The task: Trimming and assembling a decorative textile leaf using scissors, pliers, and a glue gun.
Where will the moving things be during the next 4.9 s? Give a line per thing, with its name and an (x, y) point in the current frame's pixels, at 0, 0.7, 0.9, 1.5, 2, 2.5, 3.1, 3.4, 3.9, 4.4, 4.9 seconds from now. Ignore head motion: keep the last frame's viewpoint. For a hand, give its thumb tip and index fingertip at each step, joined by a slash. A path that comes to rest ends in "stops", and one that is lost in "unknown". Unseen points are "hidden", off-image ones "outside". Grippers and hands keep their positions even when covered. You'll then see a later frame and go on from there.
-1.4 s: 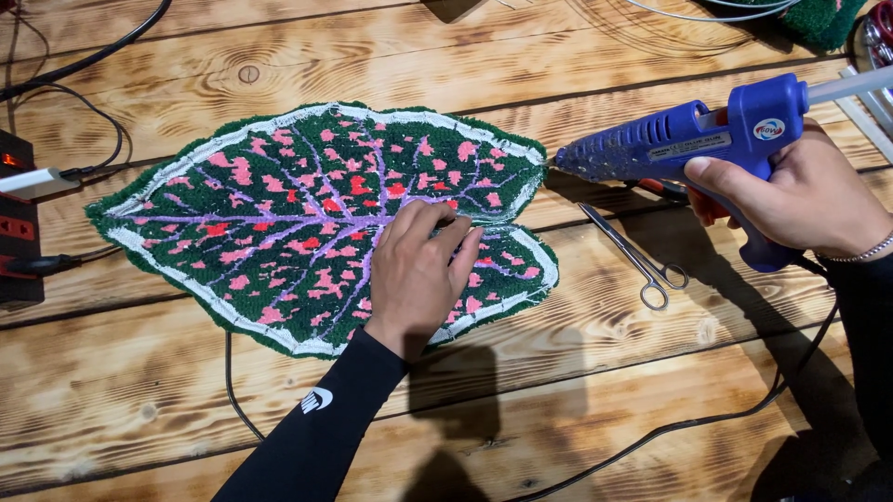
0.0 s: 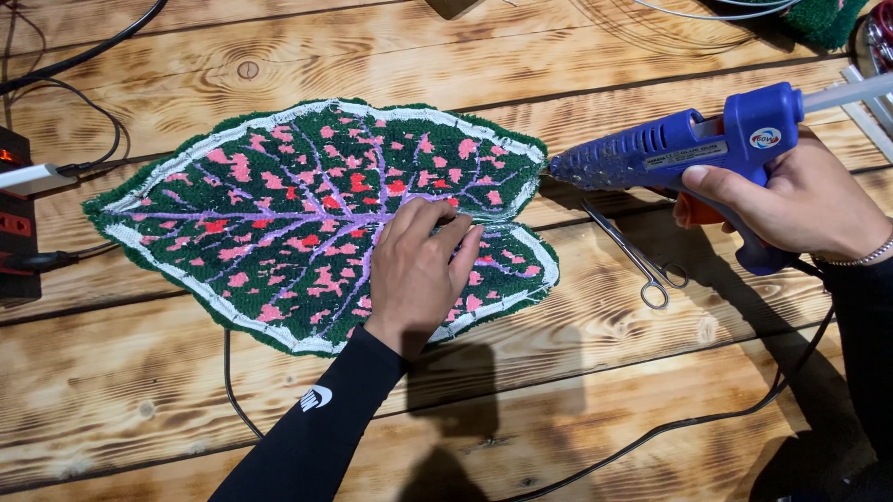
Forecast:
blue hot glue gun: (694, 153) (705, 152) (705, 154) (720, 158) (719, 161) (721, 166) (725, 162) (722, 161) (725, 164) (726, 166) (719, 176)
left hand: (478, 233)/(468, 223) (480, 236)/(468, 224) (484, 237)/(468, 228) (458, 172)/(440, 189) (533, 152)/(528, 138) (542, 155)/(522, 174) (539, 156)/(522, 170) (540, 156)/(525, 167) (539, 158)/(524, 164) (540, 160)/(520, 167) (535, 155)/(514, 163)
right hand: (692, 182)/(690, 173) (701, 179)/(700, 164) (703, 181)/(702, 168) (714, 186)/(716, 178) (712, 190)/(709, 183) (715, 195)/(705, 183) (719, 193)/(714, 182) (715, 189)/(696, 183) (714, 194)/(704, 180) (720, 194)/(693, 188) (772, 272)/(693, 204)

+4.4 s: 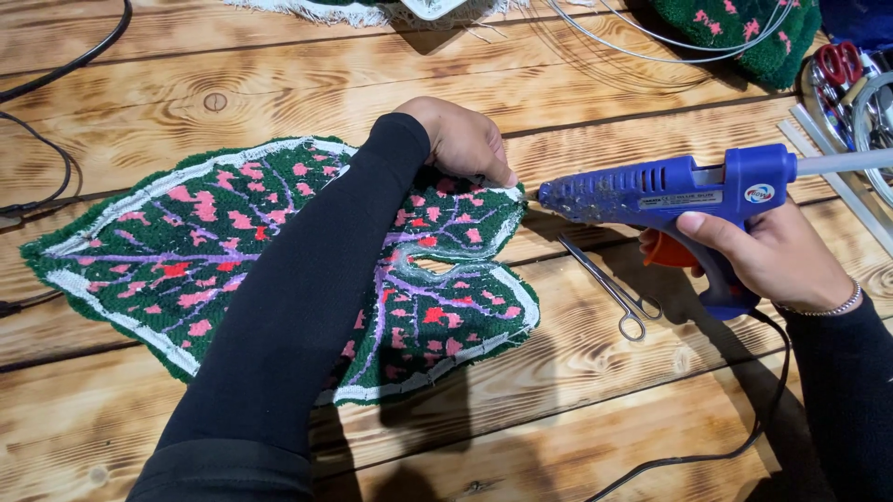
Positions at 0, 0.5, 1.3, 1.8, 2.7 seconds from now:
green and pink textile leaf: (293, 265) (290, 267) (295, 285) stops
left hand: (513, 184)/(494, 190) (509, 179)/(488, 185) (502, 163)/(501, 170) (498, 140)/(497, 149) (507, 171)/(487, 193)
right hand: (683, 222)/(658, 214) (732, 296)/(657, 229) (720, 297)/(653, 219) (720, 292)/(652, 220) (686, 229)/(664, 195)

